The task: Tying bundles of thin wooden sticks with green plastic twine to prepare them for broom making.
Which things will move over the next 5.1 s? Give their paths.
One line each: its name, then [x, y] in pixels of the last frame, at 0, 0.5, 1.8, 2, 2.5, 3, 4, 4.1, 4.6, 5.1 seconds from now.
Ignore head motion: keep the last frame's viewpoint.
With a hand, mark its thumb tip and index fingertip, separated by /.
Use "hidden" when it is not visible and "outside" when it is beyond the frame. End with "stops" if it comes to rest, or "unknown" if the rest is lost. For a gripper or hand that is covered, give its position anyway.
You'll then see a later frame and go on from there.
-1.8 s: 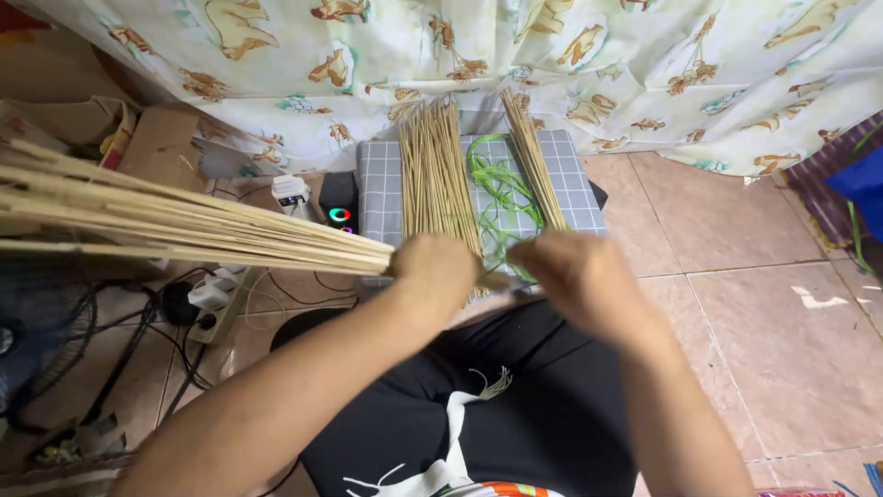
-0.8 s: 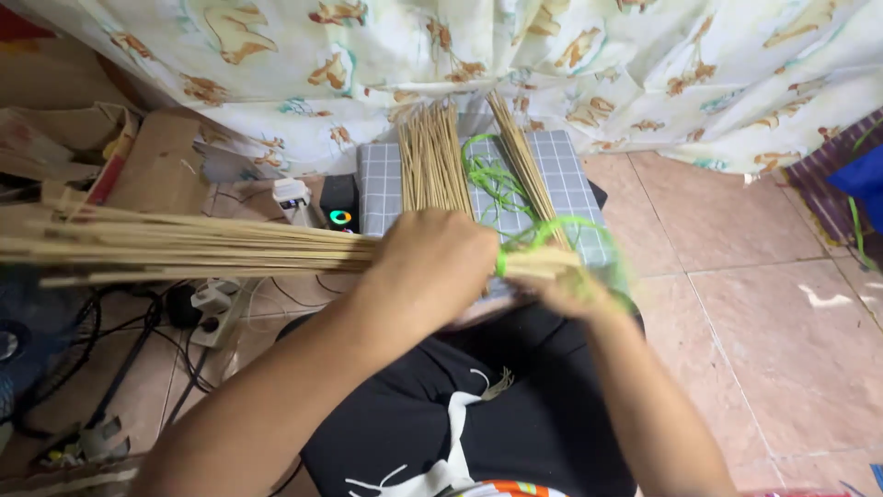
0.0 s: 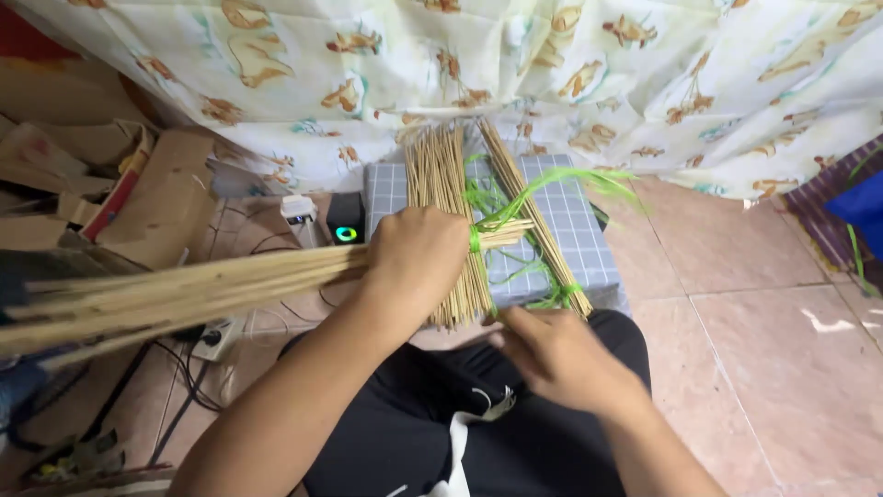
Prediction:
bundle of thin wooden sticks: [255, 279] [246, 297] [257, 319] [506, 272] [456, 366] [446, 361] [442, 357] [445, 352] [438, 357] [433, 353]
green plastic twine strand: [504, 214] [501, 261] [517, 344] [505, 254] [494, 245] [448, 262] [473, 275] [474, 273] [505, 266] [494, 283]
left hand: [444, 245]/[437, 244] [454, 267]/[447, 271] [470, 325]/[460, 318] [505, 289]/[469, 306] [516, 261]/[510, 285] [465, 238]/[469, 257] [480, 281]/[457, 204] [440, 290]/[452, 223] [467, 281]/[492, 249] [453, 253]/[462, 253]
right hand: [500, 341]/[494, 332] [479, 360]/[492, 364] [512, 276]/[518, 289] [481, 309]/[486, 334] [521, 256]/[522, 281] [491, 252]/[492, 279] [481, 268]/[472, 270] [486, 269]/[475, 272] [473, 271]/[471, 279] [470, 290]/[460, 291]

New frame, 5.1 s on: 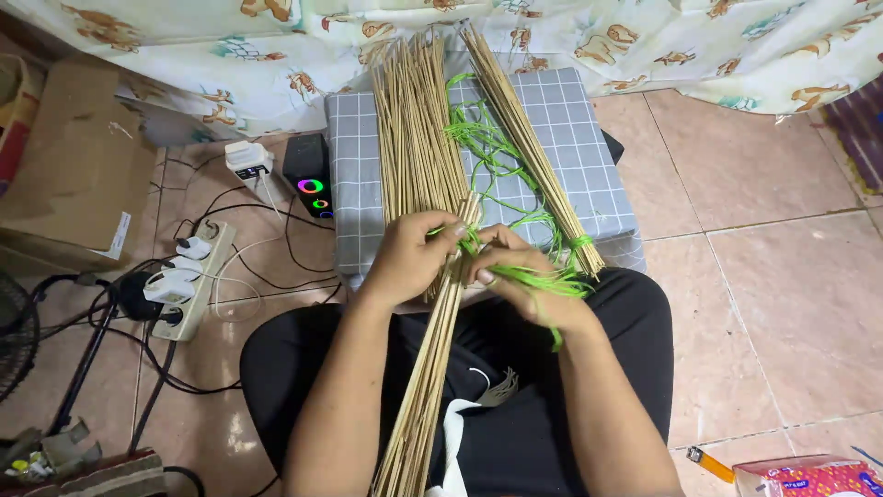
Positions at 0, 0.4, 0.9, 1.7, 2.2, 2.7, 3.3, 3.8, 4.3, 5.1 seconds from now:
bundle of thin wooden sticks: [433, 352] [431, 353] [431, 353] [431, 353] [427, 360] [434, 360] [441, 364] [434, 359] [431, 357] [450, 366]
green plastic twine strand: [504, 265] [489, 270] [489, 265] [479, 262] [496, 281] [515, 276] [514, 245] [493, 263] [470, 259] [524, 223]
left hand: [452, 229]/[463, 227] [451, 226]/[455, 239] [443, 235]/[460, 194] [421, 205]/[419, 202] [445, 251]/[450, 257] [467, 242]/[468, 263] [483, 260]/[477, 259] [465, 234]/[474, 239] [452, 224]/[458, 228] [487, 238]/[492, 241]
right hand: [475, 277]/[463, 277] [465, 280]/[452, 279] [472, 257]/[461, 265] [471, 258]/[461, 264] [469, 262]/[459, 263] [472, 265]/[459, 272] [499, 228]/[486, 237] [477, 273]/[468, 263] [469, 284]/[461, 278] [500, 188]/[490, 179]

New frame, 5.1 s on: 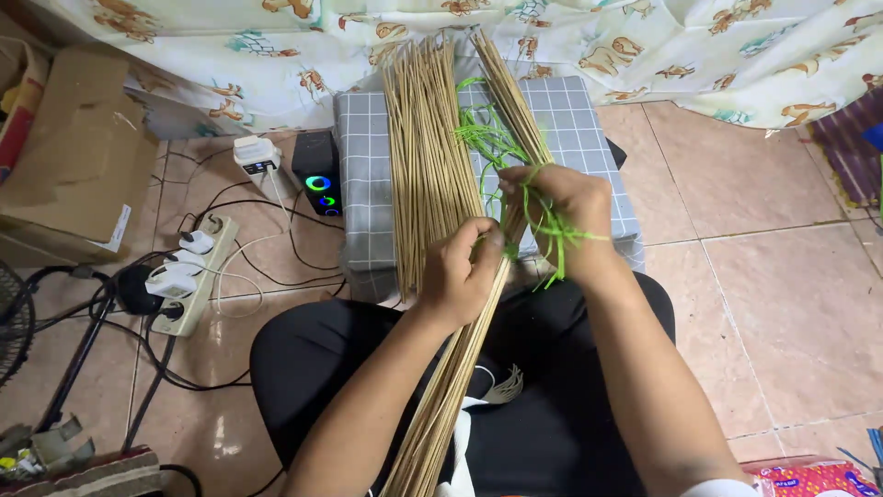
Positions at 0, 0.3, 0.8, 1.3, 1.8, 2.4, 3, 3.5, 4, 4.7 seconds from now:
bundle of thin wooden sticks: [457, 362] [458, 360] [469, 361] [475, 360] [458, 354] [458, 354] [456, 353] [454, 345] [457, 343] [648, 183]
green plastic twine strand: [531, 221] [526, 216] [531, 225] [553, 247] [519, 233] [511, 228] [500, 230] [499, 238] [492, 240] [676, 340]
left hand: [495, 235]/[498, 239] [495, 243]/[495, 238] [498, 242]/[502, 234] [505, 244]/[517, 236] [486, 245]/[493, 231] [492, 246]/[501, 246] [491, 237]/[493, 239] [469, 227]/[461, 236] [465, 220]/[471, 236] [413, 199]/[410, 192]
right hand: [509, 187]/[500, 178] [499, 198]/[499, 207] [494, 219]/[499, 224] [536, 215]/[543, 212] [569, 244]/[581, 218] [521, 240]/[512, 233] [506, 252]/[518, 273] [544, 253]/[548, 279] [485, 271]/[470, 259] [671, 274]/[689, 243]

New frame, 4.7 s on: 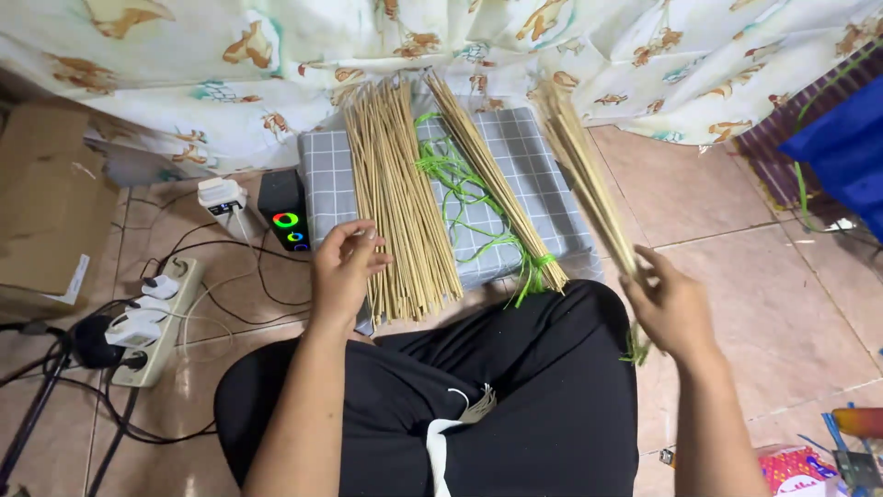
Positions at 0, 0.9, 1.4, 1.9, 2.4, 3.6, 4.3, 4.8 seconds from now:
bundle of thin wooden sticks: [593, 200] [538, 150] [539, 151] [537, 152] [532, 161] stops
bundle of thin wooden sticks: [494, 179] [497, 160] [529, 153] [518, 154] [505, 171] stops
green plastic twine strand: [635, 345] hidden hidden hidden [560, 234] stops
left hand: [373, 232]/[371, 225] [430, 334]/[422, 335] [379, 339]/[367, 333] [388, 337]/[384, 336] [464, 366]/[445, 369] [391, 255]/[382, 227] [393, 260]/[377, 231] [407, 257]/[367, 226]
right hand: [624, 283]/[637, 253] [529, 233]/[533, 201] [541, 228]/[539, 200] [533, 229]/[531, 203] [507, 245]/[517, 219] [420, 271]/[452, 228] [424, 281]/[452, 233] [416, 280]/[446, 234]

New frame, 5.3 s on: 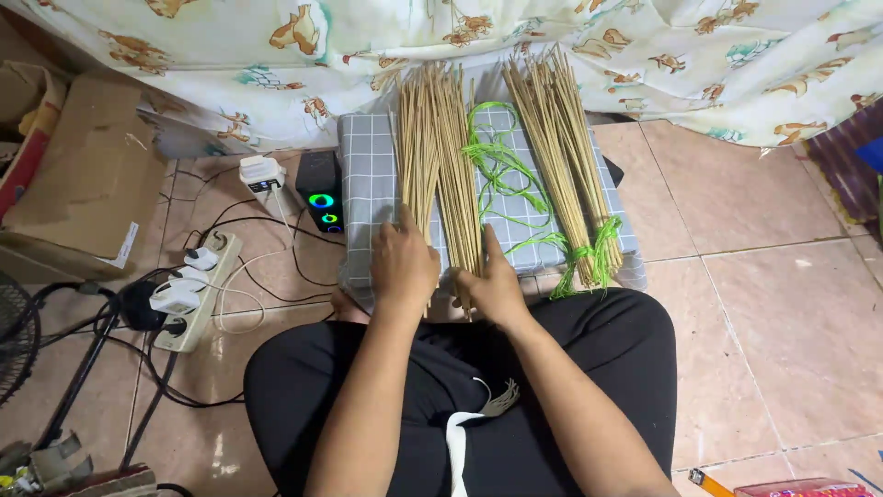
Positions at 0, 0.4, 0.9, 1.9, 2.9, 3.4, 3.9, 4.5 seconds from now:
bundle of thin wooden sticks: [417, 185] [417, 185] [419, 185] [415, 181] [407, 196] [408, 175] [430, 103] [415, 116]
left hand: [425, 248]/[400, 212] [420, 249]/[398, 204] [423, 246]/[399, 205] [422, 230]/[400, 214] [439, 208]/[428, 218] [455, 254]/[444, 250] [440, 177]/[422, 172] [431, 195]/[423, 199]
right hand: [448, 278]/[484, 230] [450, 276]/[483, 229] [453, 276]/[485, 229] [451, 272]/[483, 226] [458, 271]/[482, 231] [453, 273]/[480, 228] [469, 269]/[497, 242] [480, 263]/[487, 242]

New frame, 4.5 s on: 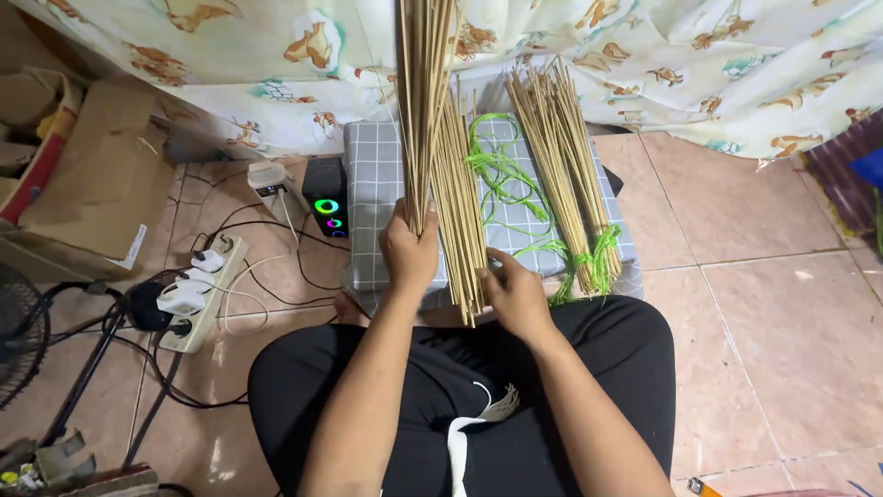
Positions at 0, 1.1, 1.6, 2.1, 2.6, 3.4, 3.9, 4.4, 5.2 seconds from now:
bundle of thin wooden sticks: [419, 131] [453, 131] [523, 133] [435, 131] [437, 146] [574, 140] [410, 129] [433, 130] [474, 123]
tangle of green plastic twine: [505, 179] [505, 179] [505, 179] [505, 179] [501, 179] [501, 167] [505, 181] [525, 186] [509, 191]
left hand: [434, 207]/[427, 211] [448, 219]/[449, 211] [474, 259]/[467, 243] [434, 214]/[428, 216] [456, 228]/[453, 223] [511, 259]/[480, 213] [431, 190]/[417, 178] [450, 206]/[417, 184] [443, 220]/[433, 220]
right hand: [482, 275]/[488, 254] [479, 274]/[504, 237] [447, 211]/[454, 190] [531, 239]/[523, 223] [546, 245]/[565, 201] [474, 200]/[474, 198] [632, 147]/[630, 137] [600, 220]/[598, 214] [420, 206]/[414, 181]

